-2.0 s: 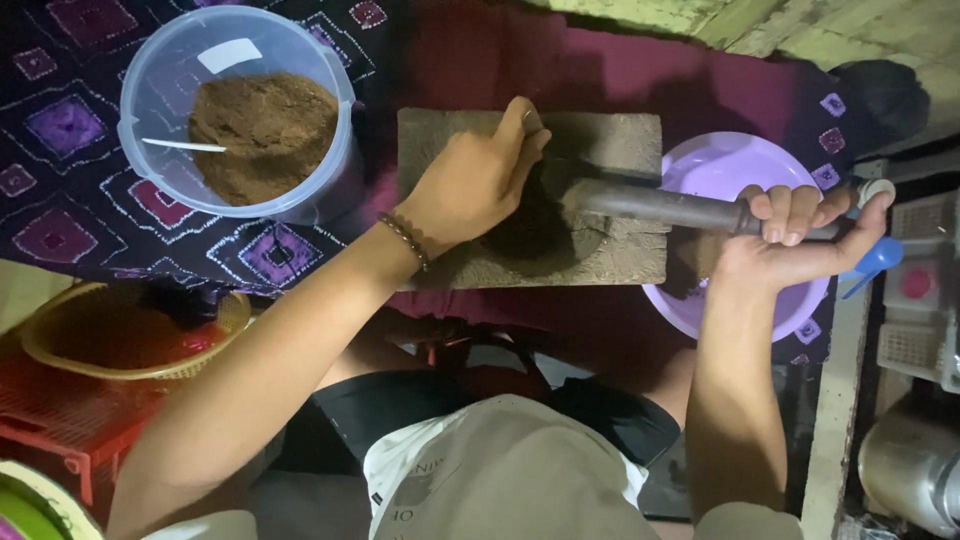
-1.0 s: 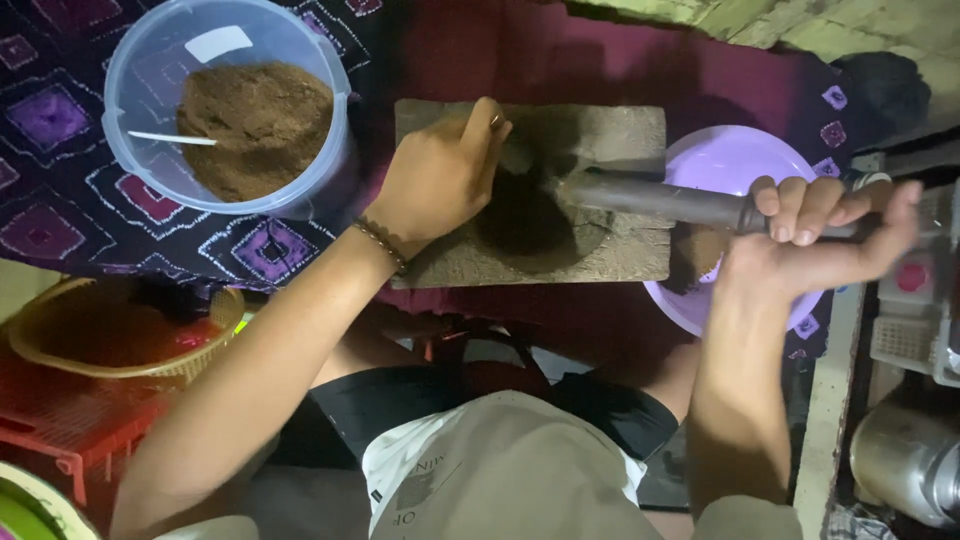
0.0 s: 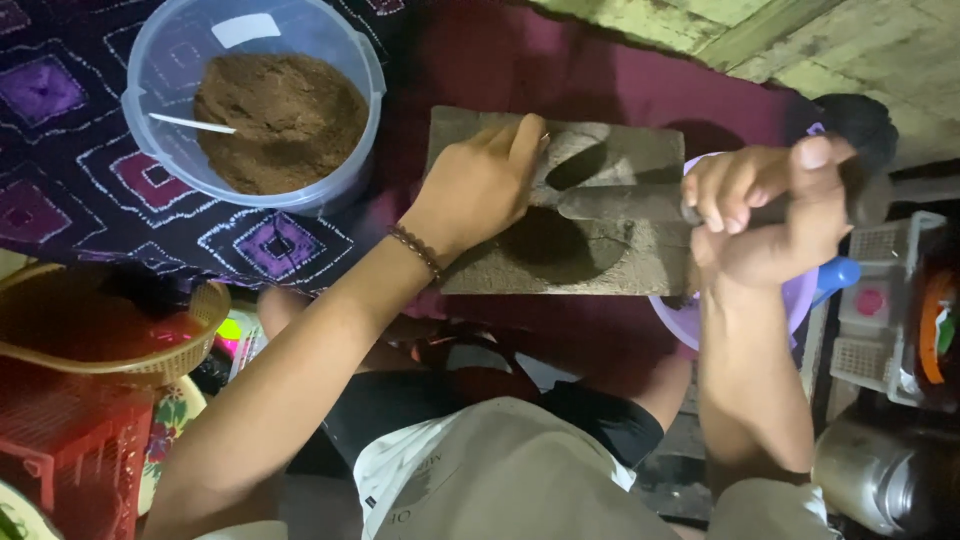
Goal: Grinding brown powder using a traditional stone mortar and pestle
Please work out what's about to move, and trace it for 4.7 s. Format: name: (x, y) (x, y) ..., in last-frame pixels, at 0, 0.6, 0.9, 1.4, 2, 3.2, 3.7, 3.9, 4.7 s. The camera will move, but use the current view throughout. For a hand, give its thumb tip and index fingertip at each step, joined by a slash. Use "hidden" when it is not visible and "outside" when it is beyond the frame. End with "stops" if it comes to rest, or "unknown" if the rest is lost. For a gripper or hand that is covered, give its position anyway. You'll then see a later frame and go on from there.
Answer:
long dark grey pestle: (702, 204) (765, 208) (765, 211) (763, 218) (769, 218) (718, 233) stops
small metal spoon: (540, 168) (568, 166) (585, 170) (571, 177) (565, 180) (564, 184) (564, 179) (561, 173) (561, 181)
left hand: (537, 150)/(531, 145) (567, 152)/(560, 142) (575, 179)/(571, 170) (536, 193)/(565, 172) (531, 197)/(564, 155) (553, 163)/(547, 165) stops
right hand: (802, 159)/(767, 190) outside/(914, 213) (952, 191)/(901, 219) (952, 204)/(900, 230) (948, 205)/(902, 232) (859, 234)/(834, 261) (858, 238)/(829, 265) stops

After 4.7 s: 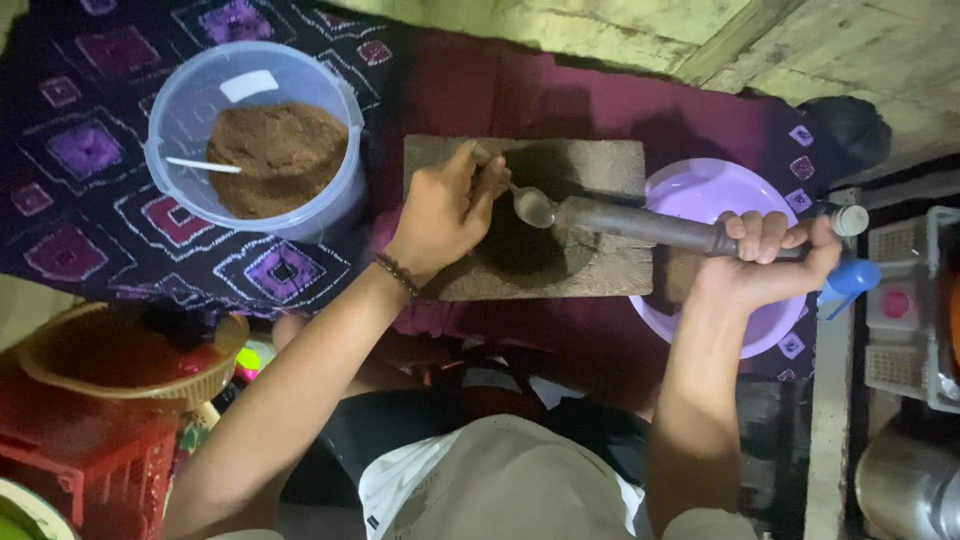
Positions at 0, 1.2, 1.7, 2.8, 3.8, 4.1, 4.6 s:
long dark grey pestle: (684, 234) (691, 252) (689, 250) (695, 241) (703, 243) stops
small metal spoon: (513, 187) (548, 210) (538, 213) (527, 193) (512, 205) (511, 192) (514, 202)
left hand: (497, 170)/(493, 175) (546, 199)/(556, 199) (532, 192)/(535, 193) (513, 180)/(526, 177) (498, 222)/(509, 212) (498, 193)/(500, 190) (494, 188)/(512, 187)
right hand: (818, 227)/(791, 252) (791, 255)/(751, 281) (788, 266)/(754, 288) (804, 265)/(768, 282) (802, 266)/(769, 281) (798, 270)/(767, 285) (794, 267)/(770, 281)

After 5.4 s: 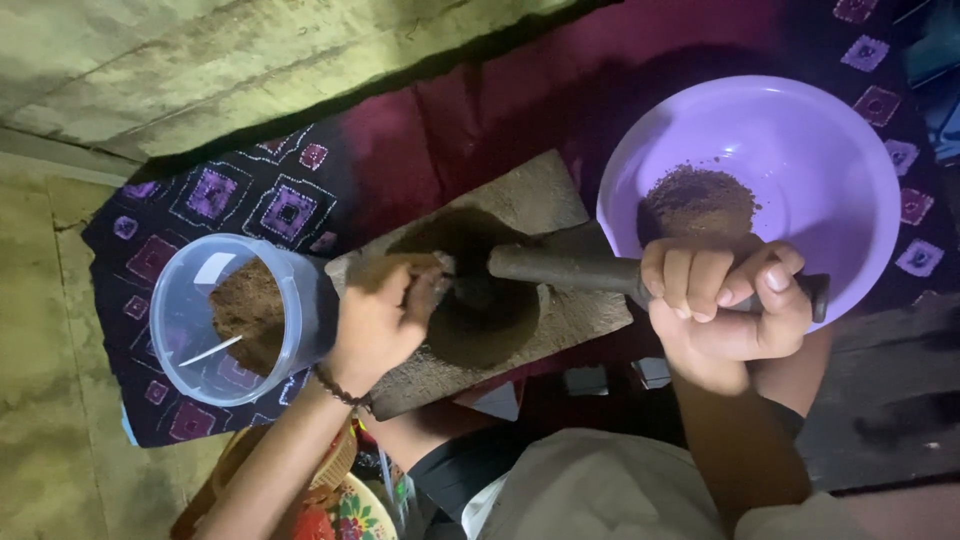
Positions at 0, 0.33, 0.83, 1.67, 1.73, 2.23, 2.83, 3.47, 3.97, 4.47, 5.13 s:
long dark grey pestle: (636, 276) (592, 295) (540, 308) (495, 343) (497, 354) (483, 343) (429, 359) (457, 367) (467, 347) (467, 315) (480, 309)
small metal spoon: (447, 274) (407, 263) (411, 258) (410, 227) (411, 226) (405, 229) (400, 234) (406, 229) (402, 234) (399, 235) (403, 225)
left hand: (421, 275)/(431, 269) (402, 247)/(402, 249) (396, 260)/(408, 244) (400, 242)/(402, 230) (403, 243)/(404, 229) (399, 242)/(399, 229) (388, 245)/(397, 230) (415, 261)/(403, 233) (397, 242)/(396, 229) (383, 247)/(395, 229) (399, 245)/(399, 233)
right hand: (767, 270)/(730, 304) (693, 286)/(665, 320) (620, 290)/(595, 321) (542, 366)/(551, 398) (548, 388)/(559, 424) (495, 335)/(508, 359) (446, 363)/(463, 396) (511, 410)/(516, 442) (487, 355)/(506, 388) (498, 300)/(488, 337) (539, 305)/(530, 342)

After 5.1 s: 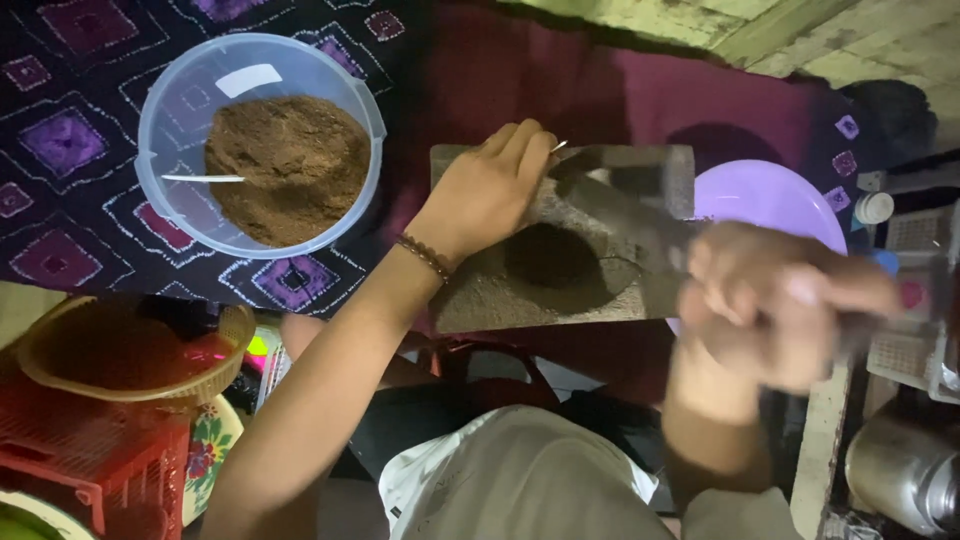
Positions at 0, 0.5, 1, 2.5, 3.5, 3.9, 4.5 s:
long dark grey pestle: (698, 258) (655, 264) (610, 264) (737, 341) (644, 267) (657, 296) (634, 302)
right hand: (770, 274)/(795, 299) (721, 256)/(734, 279) (622, 250)/(632, 293) (896, 410)/(853, 422) (702, 280)/(717, 304) (722, 315)/(701, 352) (632, 303)/(649, 342)

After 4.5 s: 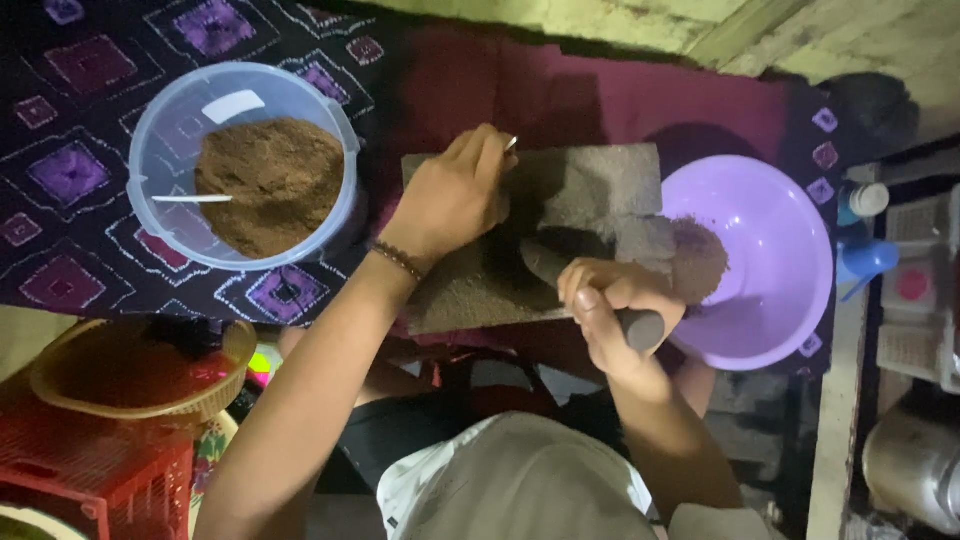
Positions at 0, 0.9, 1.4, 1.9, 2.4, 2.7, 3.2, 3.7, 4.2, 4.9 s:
long dark grey pestle: (585, 288) (601, 275) (661, 296) (607, 282) (646, 280) (611, 269) (663, 311) (610, 288) (584, 273) (649, 300)
right hand: (580, 288)/(603, 327) (618, 273)/(621, 302) (744, 345)/(736, 381) (636, 294)/(645, 324) (756, 301)/(754, 312) (646, 273)/(652, 306) (710, 352)/(719, 386) (641, 295)/(654, 324) (578, 268)/(578, 285) (674, 336)/(680, 376)

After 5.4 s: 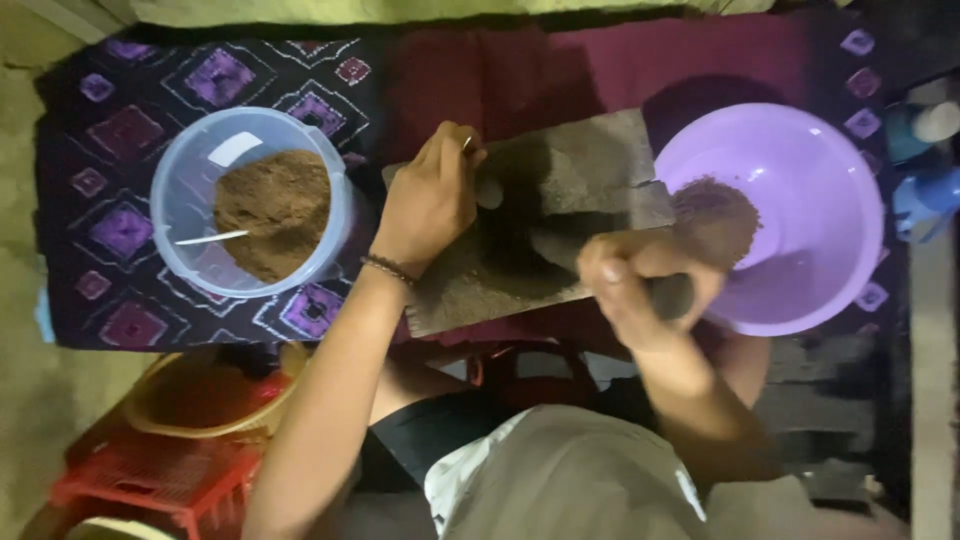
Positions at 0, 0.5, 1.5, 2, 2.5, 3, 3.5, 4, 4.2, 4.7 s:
long dark grey pestle: (600, 267) (592, 243) (597, 242) (632, 275) (590, 264) (625, 282) (593, 253) (541, 258) (553, 261) (560, 280)
left hand: (479, 149)/(472, 151) (480, 154)/(475, 153) (481, 149)/(476, 153) (477, 150)/(471, 145) (478, 150)/(472, 149) (477, 149)/(473, 143) (465, 152)/(472, 138) (482, 156)/(473, 138) (478, 153)/(473, 139) (487, 196)/(476, 138)
right hand: (610, 286)/(633, 316) (571, 228)/(599, 274) (610, 238)/(635, 262) (710, 309)/(716, 324) (617, 257)/(631, 289) (781, 302)/(749, 286) (636, 258)/(662, 280) (531, 254)/(578, 288) (556, 258)/(579, 291) (569, 293)/(590, 325)

